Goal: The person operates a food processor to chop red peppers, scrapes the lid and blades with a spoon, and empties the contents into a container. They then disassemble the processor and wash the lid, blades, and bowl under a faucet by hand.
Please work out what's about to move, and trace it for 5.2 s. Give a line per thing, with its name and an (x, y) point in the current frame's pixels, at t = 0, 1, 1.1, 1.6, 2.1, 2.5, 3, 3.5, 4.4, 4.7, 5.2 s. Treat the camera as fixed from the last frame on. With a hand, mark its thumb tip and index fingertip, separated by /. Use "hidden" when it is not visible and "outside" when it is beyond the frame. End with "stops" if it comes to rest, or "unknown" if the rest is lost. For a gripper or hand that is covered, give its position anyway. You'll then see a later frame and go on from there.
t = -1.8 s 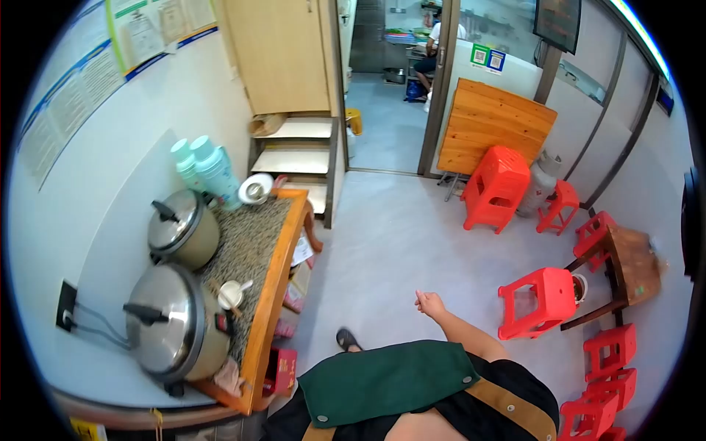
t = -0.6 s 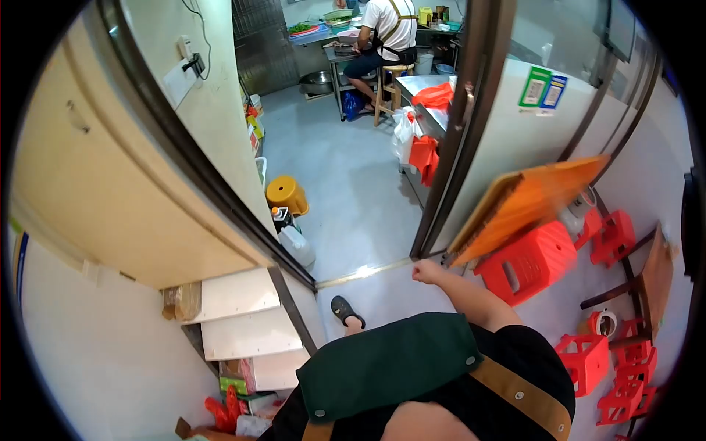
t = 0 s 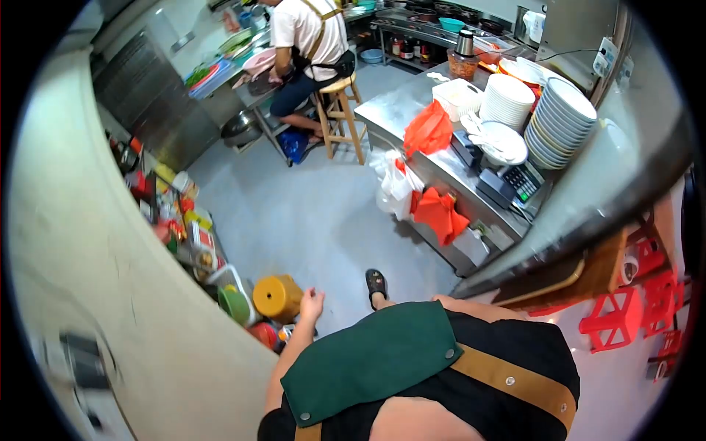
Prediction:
electric food chopper with steel motor and clear bowl: (463, 60) (463, 60) (463, 60) (463, 60) (467, 58) (467, 57) (466, 56) (466, 62) (473, 69) stops
crumpled white tissue: (437, 77) (437, 77) (437, 77) (437, 77) (437, 77) (437, 76) (471, 89) stops
left hand: (323, 294)/(313, 290) (321, 84)/(323, 84) (345, 68)/(348, 67) (432, 38)/(434, 39) (469, 38)/(476, 38) (468, 35)/(475, 36) (468, 37)/(476, 38) (458, 46)/(477, 43) (464, 51)/(482, 50) stops
right hand: (427, 307)/(430, 307) (367, 96)/(369, 98) (372, 99)/(375, 102) (397, 85)/(399, 87) (419, 83)/(421, 84) (428, 70)/(434, 70) (466, 82)/(474, 81) (470, 41)/(476, 44) (477, 46)/(483, 50) stops

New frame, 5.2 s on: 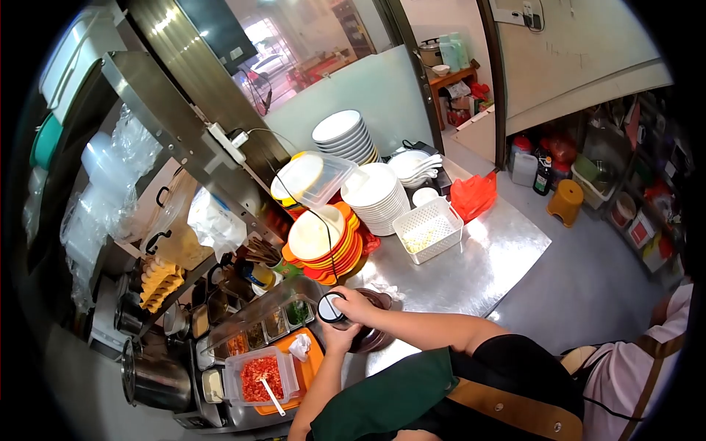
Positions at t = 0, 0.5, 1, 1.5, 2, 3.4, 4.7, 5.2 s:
left hand: (361, 322)/(327, 304) (318, 307)/(323, 296) (315, 304)/(324, 294) (317, 312)/(323, 299) (315, 312)/(323, 301) (323, 310)/(326, 298) stops

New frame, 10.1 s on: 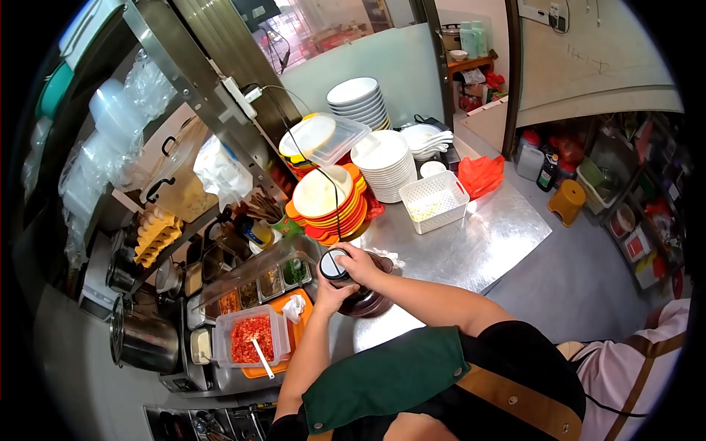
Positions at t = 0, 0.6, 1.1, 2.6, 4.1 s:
left hand: (358, 287)/(332, 258) (358, 287)/(333, 260) (358, 287)/(334, 261) (357, 285)/(337, 263) (331, 272)/(331, 260)

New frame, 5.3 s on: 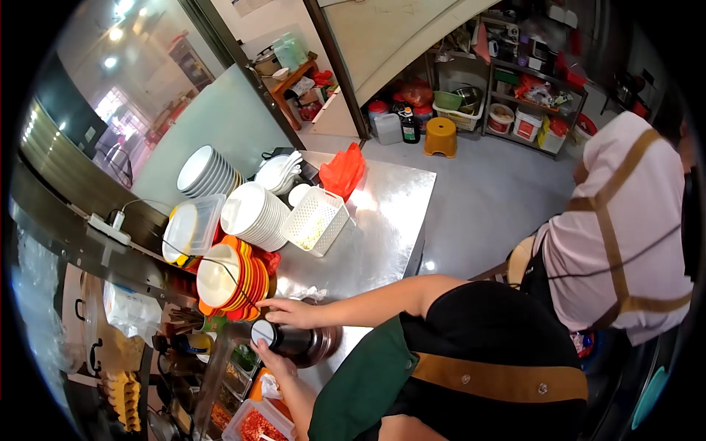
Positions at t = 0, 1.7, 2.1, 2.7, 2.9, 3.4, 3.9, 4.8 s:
green plastic basin: (447, 100) (447, 100) (447, 100) (447, 100) (446, 100) (443, 97) (387, 105) (371, 178)
left hand: (257, 341)/(253, 332) (254, 353)/(253, 352) (295, 189)/(268, 203) (423, 162)/(398, 173) (422, 164)/(403, 176) (452, 161)/(444, 175) (466, 177)/(458, 189) (450, 266)/(445, 275)
right hand: (270, 319)/(259, 306) (463, 145)/(465, 149) (469, 146)/(470, 147) (446, 103)/(447, 101) (441, 102)/(441, 98) (440, 97)/(440, 96) (414, 92)/(409, 91) (376, 127)/(367, 132)

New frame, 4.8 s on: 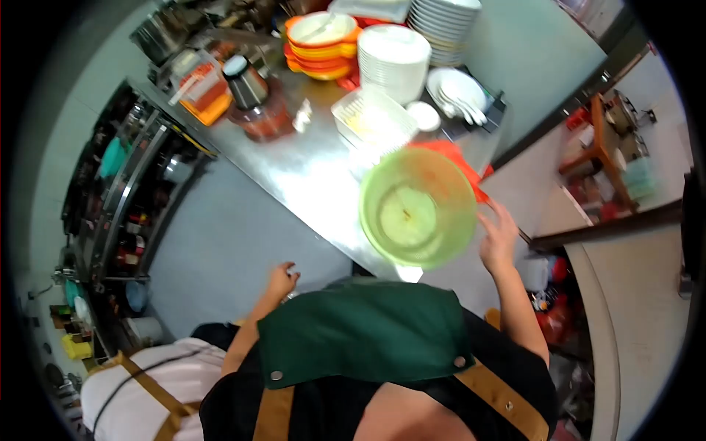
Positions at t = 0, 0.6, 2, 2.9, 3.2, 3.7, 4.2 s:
left hand: (297, 271)/(293, 264) (232, 65)/(226, 59) (230, 66)/(245, 61) (239, 100)/(250, 64) stops
right hand: (489, 233)/(479, 215) (468, 177)/(461, 161) (241, 67)/(246, 60) stops

